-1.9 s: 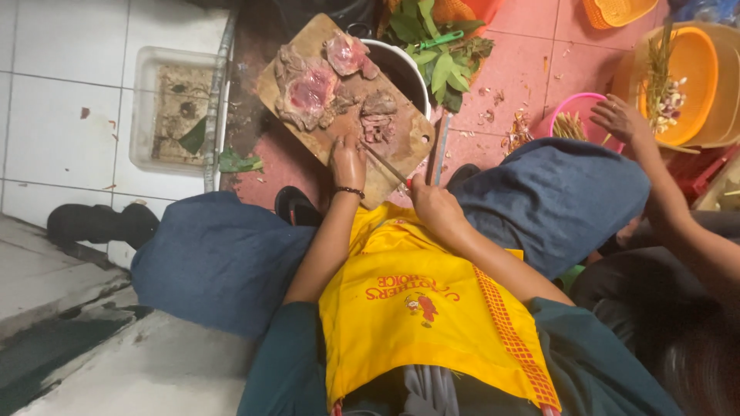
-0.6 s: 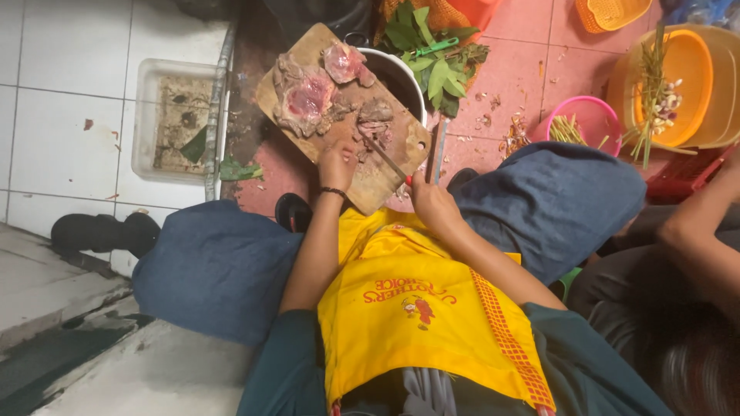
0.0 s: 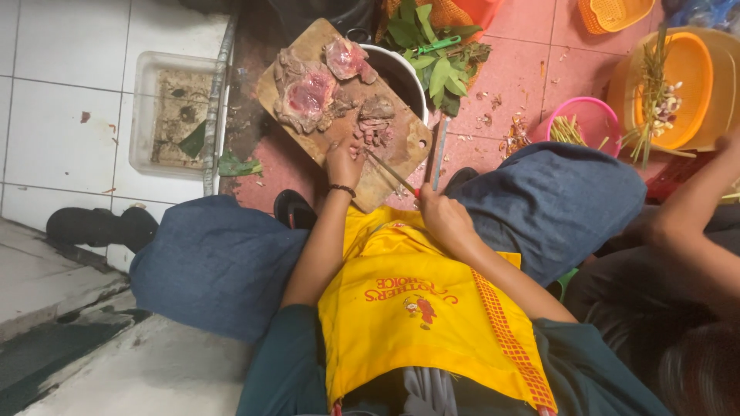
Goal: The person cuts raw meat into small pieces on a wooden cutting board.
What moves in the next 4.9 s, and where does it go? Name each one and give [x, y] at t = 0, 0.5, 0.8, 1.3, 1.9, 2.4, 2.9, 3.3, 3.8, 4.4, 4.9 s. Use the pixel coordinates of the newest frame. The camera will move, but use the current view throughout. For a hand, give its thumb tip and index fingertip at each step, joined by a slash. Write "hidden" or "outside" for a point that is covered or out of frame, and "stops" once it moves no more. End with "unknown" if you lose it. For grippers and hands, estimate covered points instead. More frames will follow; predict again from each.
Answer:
red-handled knife: [398, 177] [399, 180] [394, 180] [387, 175] [384, 184] [393, 167] [398, 162] [400, 166] [396, 169] stops
small slice of meat: [375, 124] [375, 124] [375, 124] [375, 124] [379, 120] [366, 127] [359, 146] [364, 145] stops
left hand: [363, 155]/[358, 146] [360, 148]/[356, 150] [357, 152]/[355, 151] [357, 146]/[356, 148] [373, 118]/[377, 112] [371, 130]/[367, 125] [361, 149]/[353, 139] [367, 149]/[359, 139] stops
right hand: [419, 200]/[429, 199] [426, 204]/[429, 202] [414, 203]/[423, 200] [403, 194]/[409, 190] [397, 201]/[405, 194] [405, 186]/[412, 183] [414, 186]/[424, 183] [417, 190]/[427, 190] [417, 193]/[424, 191] [413, 190]/[420, 188] [415, 192]/[418, 190]

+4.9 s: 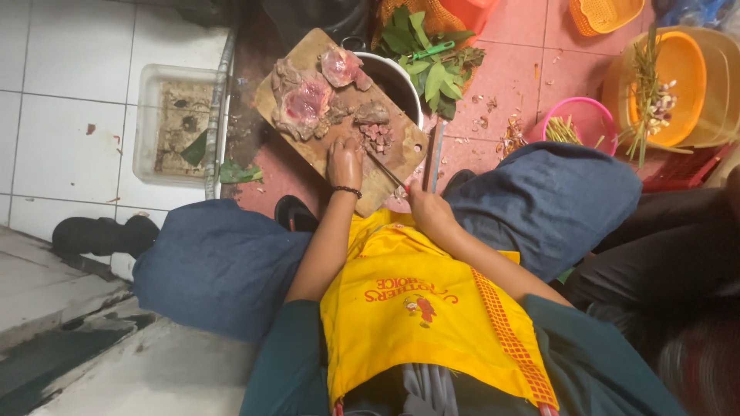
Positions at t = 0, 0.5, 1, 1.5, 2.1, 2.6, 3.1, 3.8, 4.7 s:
small slice of meat: [360, 146] [359, 148] [360, 145] [359, 149] [359, 154] [358, 153] [357, 152] [354, 161] [355, 161]
left hand: [361, 150]/[356, 147] [359, 151]/[355, 145] [360, 151]/[356, 144] [359, 154]/[355, 146] [357, 156]/[354, 150] [360, 156]/[354, 152] [357, 154]/[347, 150] [344, 159]/[349, 159] [348, 160]/[351, 160]
right hand: [411, 195]/[414, 192] [414, 194]/[418, 193] [395, 187]/[403, 185] [398, 189]/[402, 186] [411, 198]/[415, 198] [402, 198]/[407, 195] [397, 197]/[405, 190] [409, 191]/[417, 189] [406, 209]/[413, 206]

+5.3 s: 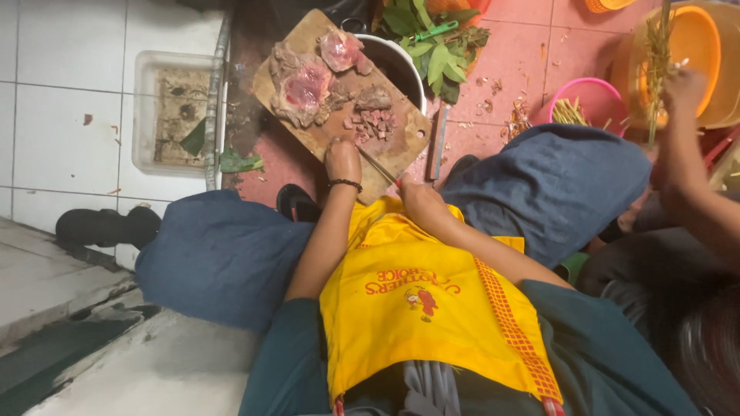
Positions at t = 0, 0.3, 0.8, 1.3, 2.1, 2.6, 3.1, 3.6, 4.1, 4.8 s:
red-handled knife: [382, 170] [387, 170] [382, 156] [393, 135] [384, 116] [381, 104] [378, 104] [396, 110] [380, 150] [382, 150]
brownish chunk of meat: [372, 98] [372, 98] [372, 98] [364, 95] [359, 141] stops
pile of diced meat: [371, 124] [371, 124] [371, 124] [384, 118] [382, 79] [380, 80] [382, 82] hidden hidden hidden
left hand: [350, 145]/[349, 142] [343, 143]/[342, 143] [349, 96]/[349, 100] [364, 104]/[360, 81] [357, 134]/[347, 122] [359, 144]/[351, 120] [359, 141]/[352, 123] [362, 143]/[355, 121] [359, 137]/[351, 122] [358, 134]/[354, 125]
right hand: [402, 193]/[407, 187] [405, 190]/[413, 186] [403, 175]/[408, 164] [419, 150]/[417, 149] [406, 133]/[410, 130] [400, 125]/[405, 120] [398, 125]/[402, 121] [421, 142]/[424, 136] [403, 180]/[406, 177] [402, 177]/[405, 173]

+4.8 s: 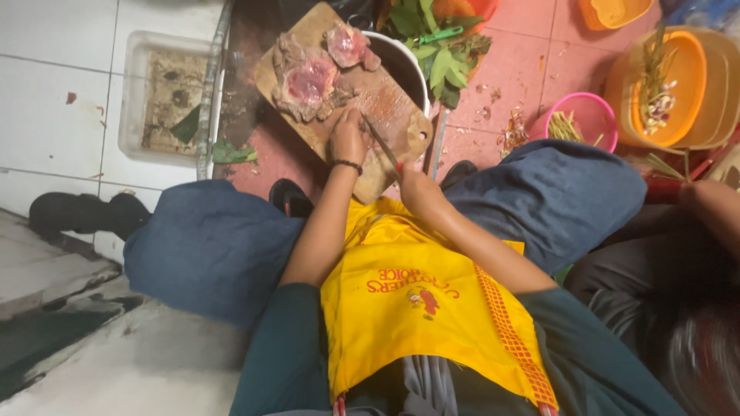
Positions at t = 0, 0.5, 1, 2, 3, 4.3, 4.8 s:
red-handled knife: [386, 149] [387, 156] [393, 166] [387, 149] [384, 151] [372, 135] [373, 140]
left hand: [362, 132]/[359, 123] [362, 132]/[360, 123] [365, 135]/[358, 121] [353, 133]/[341, 121] [360, 126]/[354, 124] stops
right hand: [404, 177]/[407, 174] [408, 185]/[410, 181] [410, 189]/[415, 184] [407, 178]/[416, 174] [400, 178]/[404, 174] [391, 164]/[391, 160] [396, 169]/[398, 157]

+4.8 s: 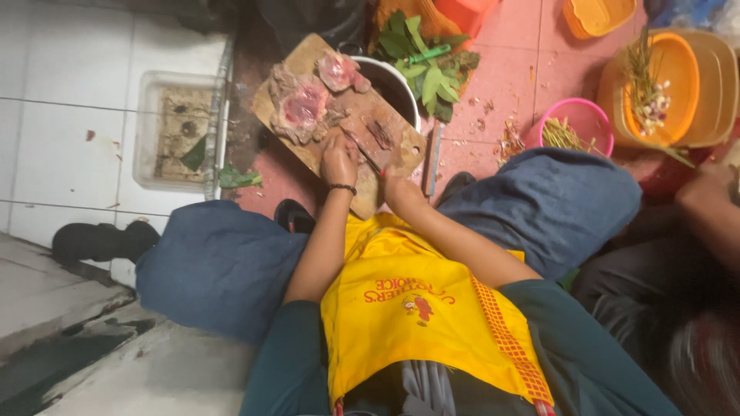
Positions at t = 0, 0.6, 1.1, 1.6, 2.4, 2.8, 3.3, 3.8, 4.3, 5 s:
red-handled knife: [368, 156] [376, 168] [368, 163] [366, 160] [379, 175] [390, 169] [410, 165] stops
brownish chunk of meat: [355, 150] [353, 153] [352, 154] [351, 154] [356, 150] [359, 154] [370, 150] stops
left hand: [351, 147]/[349, 145] [351, 151]/[346, 146] [349, 148]/[345, 145] [349, 147]/[344, 144] [353, 152]/[345, 143] [353, 151]/[348, 138] [363, 160]/[357, 145] [365, 134]/[366, 124] [356, 149]/[358, 142] [378, 155]/[372, 140]
right hand: [392, 182]/[393, 171] [402, 193]/[406, 189] [385, 182]/[391, 183] [383, 180]/[382, 179] [398, 198]/[402, 192] [414, 193]/[421, 188] [432, 195]/[440, 180] [433, 192]/[443, 185] [431, 190]/[440, 186] [428, 192]/[437, 186]

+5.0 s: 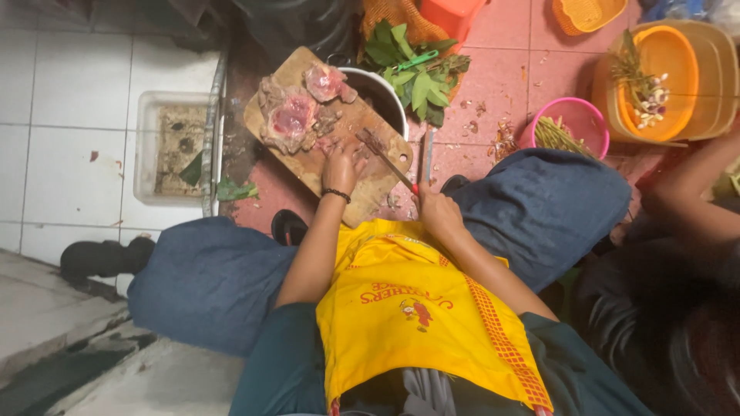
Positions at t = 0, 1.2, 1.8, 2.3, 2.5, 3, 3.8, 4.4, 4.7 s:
red-handled knife: [395, 170] [394, 162] [387, 166] [379, 170] [379, 169] [381, 165] [381, 175] [378, 173] [376, 172]
right hand: [414, 197]/[424, 190] [416, 194]/[416, 175] [414, 202]/[403, 174] [407, 197]/[389, 168] [410, 201]/[390, 172] [409, 196]/[393, 169] [408, 212]/[395, 180] [416, 210]/[397, 178] [412, 207]/[395, 178]

